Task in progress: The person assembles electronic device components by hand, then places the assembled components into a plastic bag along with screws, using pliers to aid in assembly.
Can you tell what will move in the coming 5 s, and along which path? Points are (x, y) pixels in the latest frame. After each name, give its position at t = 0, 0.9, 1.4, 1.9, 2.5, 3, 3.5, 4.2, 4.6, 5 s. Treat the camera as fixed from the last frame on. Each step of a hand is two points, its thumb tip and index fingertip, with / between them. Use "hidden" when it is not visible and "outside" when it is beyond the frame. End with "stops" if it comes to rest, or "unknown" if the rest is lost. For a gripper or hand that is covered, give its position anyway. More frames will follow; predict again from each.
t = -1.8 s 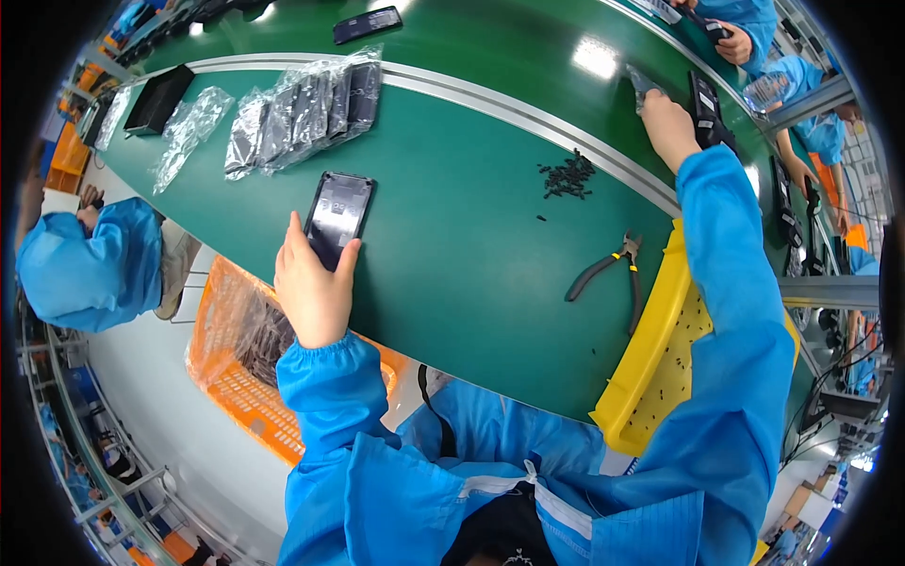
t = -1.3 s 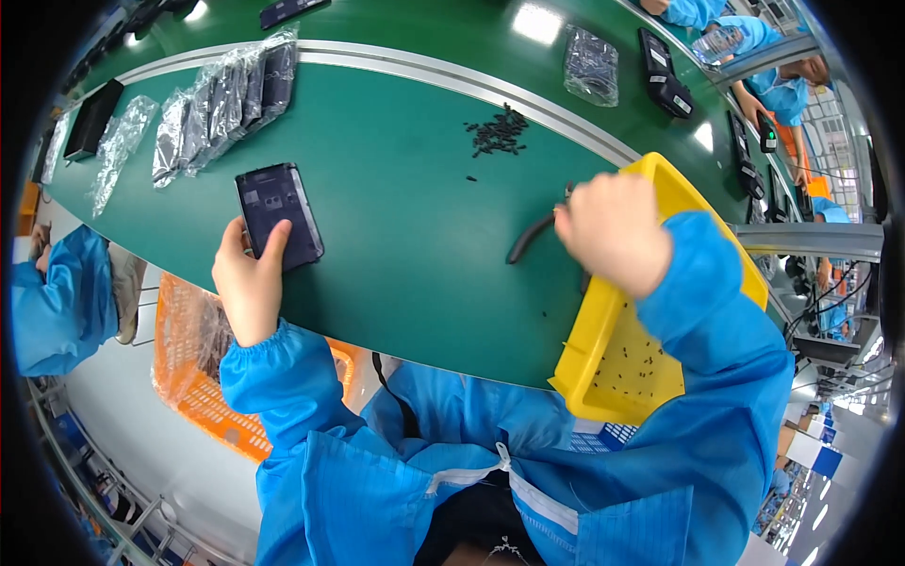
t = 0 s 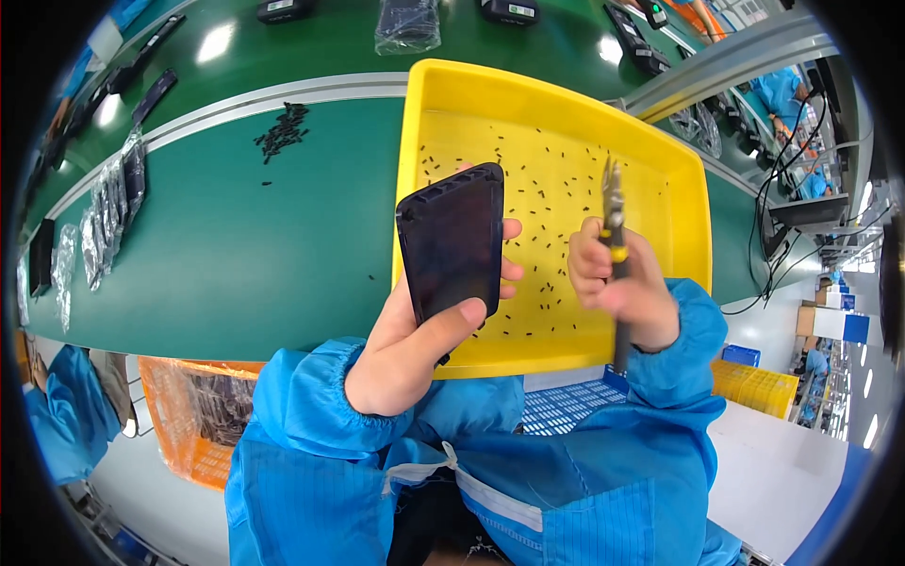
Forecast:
dark plastic battery cover: (452, 248) (476, 252) (478, 273) (468, 243) (494, 244) (498, 243) (500, 244) (505, 255) (456, 255) (250, 241)
black and yellow cutting pliers: (615, 241) (541, 265) (535, 290) (550, 283) (522, 327) (519, 320) (524, 328) (527, 336) (651, 230) (598, 214)
left hand: (481, 298)/(485, 211) (506, 309)/(500, 223) (507, 327)/(489, 204) (527, 333)/(491, 208) (541, 356)/(497, 209) (559, 363)/(488, 194) (533, 358)/(499, 206) (543, 415)/(514, 213) (430, 308)/(480, 203) (237, 233)/(267, 209)
right hand: (585, 292)/(587, 264) (529, 289)/(555, 221) (526, 303)/(556, 232) (527, 318)/(549, 243) (503, 355)/(527, 263) (508, 355)/(510, 281) (506, 355)/(520, 274) (513, 358)/(527, 289) (692, 222)/(602, 226) (643, 204)/(539, 219)

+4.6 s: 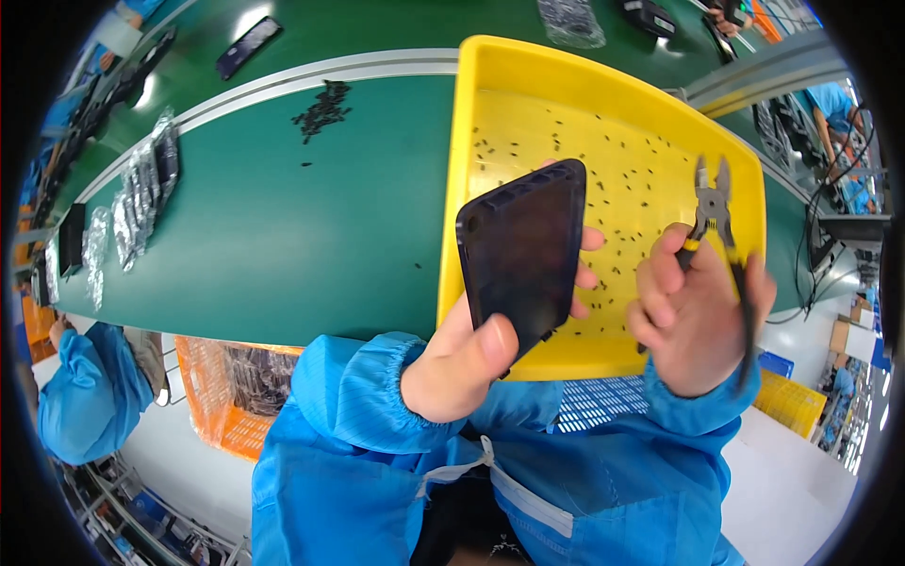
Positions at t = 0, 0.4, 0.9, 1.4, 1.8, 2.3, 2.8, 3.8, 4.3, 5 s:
dark plastic battery cover: (523, 259) (297, 226) (238, 236) (247, 231) stops
dark plastic battery cover: (249, 47) (249, 47) (249, 47) (249, 47) (297, 26) outside (492, 209) (482, 255) (509, 216) (565, 224)
black and yellow cutting pliers: (711, 238) (647, 210) (621, 184) (627, 189) (640, 189) (652, 188) (592, 245) (573, 265) (592, 282) (575, 284)
left hand: (497, 325)/(548, 200) (283, 215)/(315, 190) (238, 230)/(225, 220) (229, 125)/(203, 106) (301, 49)/(278, 19) outside (445, 272)/(418, 184) (480, 346)/(391, 292) (486, 299)/(445, 207) (515, 305)/(519, 205)
right hand: (761, 244)/(672, 238) (712, 216)/(604, 217) (658, 188)/(600, 191) (683, 196)/(600, 203) (697, 205)/(611, 196) (605, 270)/(666, 177) (571, 334)/(632, 241) (531, 351)/(595, 268) (550, 376)/(624, 260) (553, 363)/(595, 267)

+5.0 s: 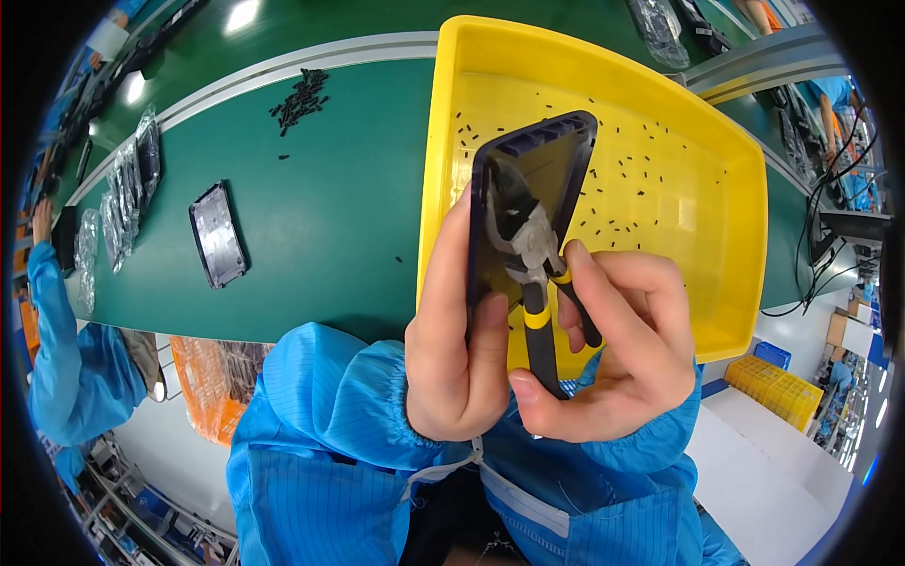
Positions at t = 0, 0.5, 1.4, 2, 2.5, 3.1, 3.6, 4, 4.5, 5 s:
dark plastic battery cover: (218, 235) (218, 235) (218, 235) (231, 220) (201, 228) (286, 205) (279, 201) (236, 197) (272, 310) (350, 379)
dark plastic battery cover: (526, 212) (516, 206) (165, 266) (224, 225) (199, 223) (294, 204) (288, 201) (249, 199) (294, 310) (348, 384)
black and yellow cutting pliers: (542, 280) (581, 263) (368, 135) (383, 132) (363, 139) stops
clear plastic bag: (86, 249) (86, 249) (86, 249) (86, 249) (86, 249) (86, 249) (93, 248) (47, 248) (138, 313) (231, 199)
left hand: (478, 302)/(472, 193) (491, 280)/(466, 171) (196, 251)/(138, 239) (258, 204)/(196, 198) (205, 208)/(170, 177) (154, 227)/(126, 199) (113, 233)/(109, 233) (37, 297)/(35, 277) (128, 302)/(129, 259) (283, 330)/(273, 316)
right hand: (521, 366)/(564, 261) (536, 357)/(583, 241) (363, 186)/(404, 153) (359, 171)/(412, 135) (272, 253)/(271, 122) (277, 238)/(266, 204) (263, 220)/(256, 209) (217, 250)/(213, 199) (323, 474)/(206, 244) (401, 395)/(313, 309)

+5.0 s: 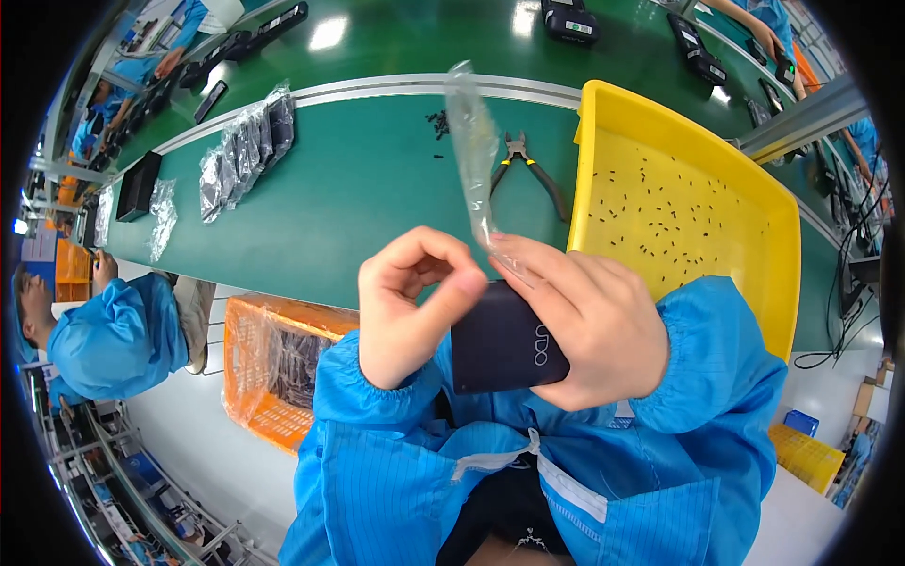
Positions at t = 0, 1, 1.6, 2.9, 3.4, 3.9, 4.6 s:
dark plastic battery cover: (509, 337) (552, 311) (548, 276) (550, 236) (515, 238) (490, 237) (443, 107)
dark plastic battery cover: (509, 340) (557, 315) (549, 279) (550, 240) (511, 240) (488, 238) (444, 108)
clear plastic bag: (475, 158) (488, 178) (469, 174) (427, 166) (458, 180) (481, 224) (445, 109)
left hand: (480, 275)/(469, 264) (468, 249)/(478, 229) (474, 266)/(468, 265) (487, 234)/(481, 213) (459, 236)/(461, 225) (434, 221)/(434, 212) (467, 220)/(467, 172)
right hand: (546, 358)/(512, 262) (575, 386)/(526, 245) (564, 323)/(550, 210) (562, 243)/(501, 211) (553, 203)/(495, 222) (524, 230)/(539, 211) (438, 94)/(433, 126)

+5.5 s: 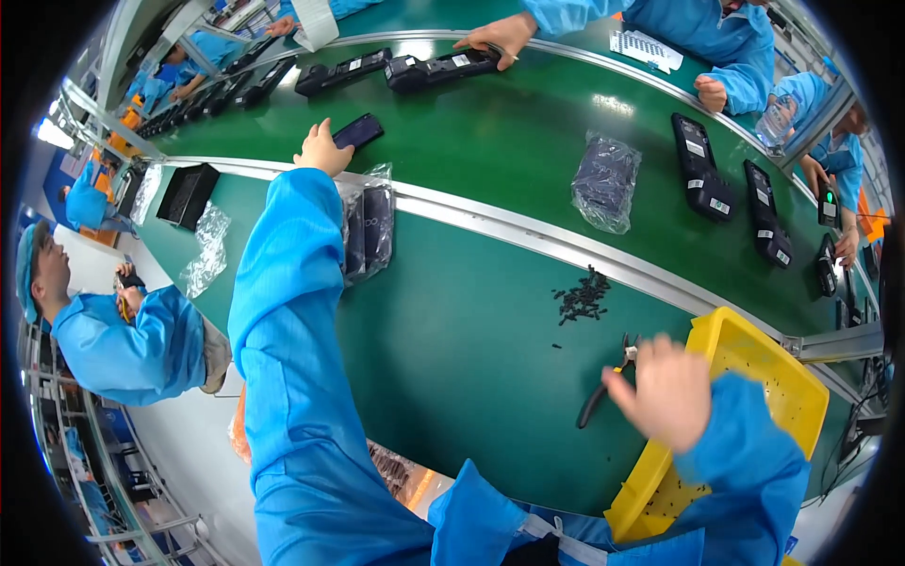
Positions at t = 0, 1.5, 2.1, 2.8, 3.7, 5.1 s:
black and yellow cutting pliers: (626, 364) (738, 433) (768, 472) (753, 452) (728, 468) (710, 498)
dark plastic battery cover: (353, 134) (704, 529) (719, 472) (720, 471) (714, 478) (724, 482)
left hand: (352, 148)/(324, 121) outside/(690, 486) (692, 468)/(702, 430) (701, 488)/(710, 432) (705, 499)/(712, 440) (716, 538)/(709, 414)
right hand: (610, 380)/(648, 365) (748, 435)/(719, 433) (761, 497)/(744, 473) (706, 500)/(744, 437) (696, 501)/(742, 463) (684, 530)/(718, 484)

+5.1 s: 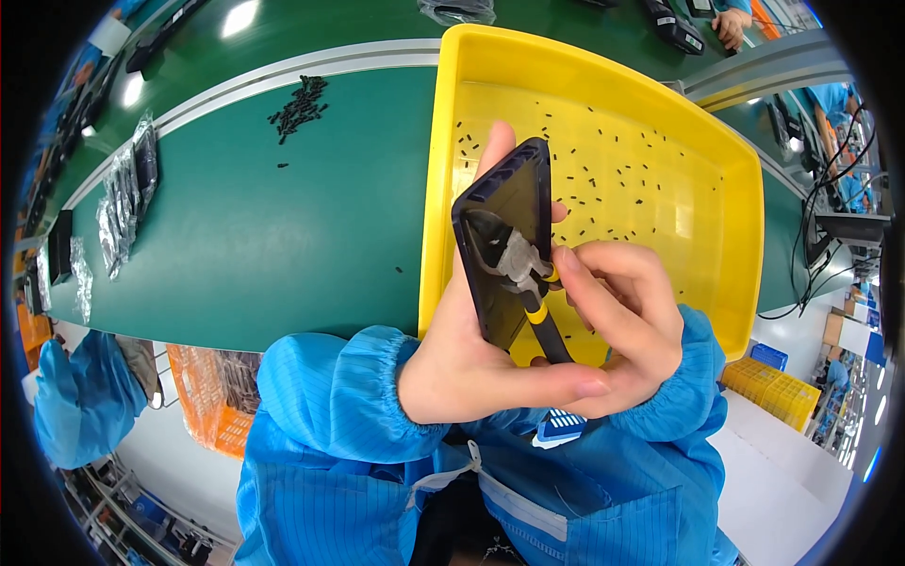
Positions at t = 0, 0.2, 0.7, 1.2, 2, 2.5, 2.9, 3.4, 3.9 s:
black and yellow cutting pliers: (534, 289) (535, 284) (641, 167) (534, 137) (332, 123) (208, 211) (217, 233) stops
dark plastic battery cover: (505, 238) (505, 239) (503, 216) (561, 268) (168, 301) (125, 317) (113, 323) (109, 305) (99, 308)
left hand: (597, 375)/(468, 145) (608, 373)/(472, 142) (578, 291)/(489, 136) (565, 318)/(603, 161) (159, 294)/(159, 279) (108, 327)/(113, 310) (94, 330)/(96, 327) (98, 310)/(85, 326) (77, 300)/(78, 295)
right hand: (538, 362)/(555, 263) (538, 354)/(555, 264) (718, 226)/(625, 171) (691, 194)/(624, 159) (415, 204)/(400, 85) (269, 238)/(246, 177) (287, 264)/(259, 202) (289, 278)/(269, 200) (254, 249)/(236, 196)

